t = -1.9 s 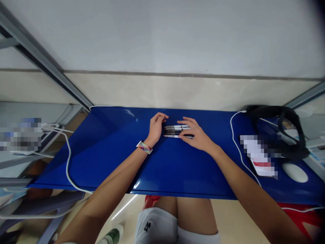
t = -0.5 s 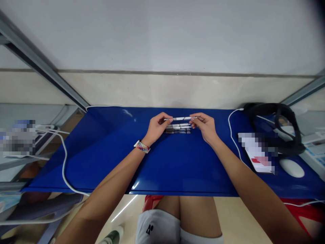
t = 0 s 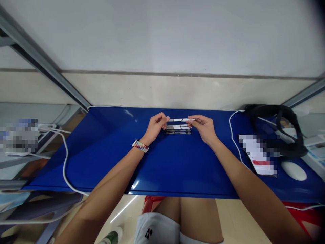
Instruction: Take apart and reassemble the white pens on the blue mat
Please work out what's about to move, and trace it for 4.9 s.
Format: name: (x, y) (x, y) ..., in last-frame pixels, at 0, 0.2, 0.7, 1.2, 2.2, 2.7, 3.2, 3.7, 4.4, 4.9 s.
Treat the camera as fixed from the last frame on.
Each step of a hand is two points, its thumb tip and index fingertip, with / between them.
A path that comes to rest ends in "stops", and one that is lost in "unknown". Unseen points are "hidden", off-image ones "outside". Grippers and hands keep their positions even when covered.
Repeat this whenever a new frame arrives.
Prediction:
white pen with grey grip: (180, 120) (180, 120) (181, 118) (180, 121) (179, 120) (180, 118) (181, 118) (182, 118) (186, 117) (189, 116)
left hand: (171, 116)/(165, 124) (169, 114)/(164, 126) (173, 119)/(169, 119) (168, 116)/(162, 128) (167, 116)/(165, 124) (170, 121)/(168, 116) (168, 117)/(166, 119) (166, 116)/(165, 115) (165, 115)/(164, 115) (162, 113)/(161, 113)
right hand: (188, 120)/(188, 118) (188, 121)/(188, 118) (191, 119)/(191, 116) (189, 122)/(189, 119) (189, 123)/(188, 120) (190, 120)/(190, 117) (193, 120)/(192, 117) (195, 118)/(194, 115) (201, 118)/(199, 115) (201, 117)/(199, 114)

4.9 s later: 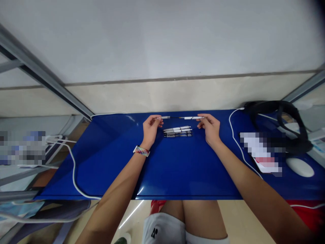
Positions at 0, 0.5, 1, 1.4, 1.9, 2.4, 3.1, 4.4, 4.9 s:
white pen with grey grip: (188, 118) (188, 117) (188, 117) (180, 121) stops
left hand: (162, 117)/(161, 117) (163, 118)/(162, 118) (163, 118)/(163, 118) (168, 118)/(166, 127) (169, 121)/(168, 120) (170, 122)/(170, 118) (168, 119)/(170, 122) (171, 123)/(170, 120) (173, 125)/(172, 123)
right hand: (200, 118)/(198, 116) (200, 117)/(199, 114) (200, 117)/(198, 114) (191, 120)/(189, 118) (192, 120)/(190, 118) (192, 121)/(189, 118) (192, 121)/(190, 118) (197, 117)/(188, 116) (197, 119)/(191, 118)

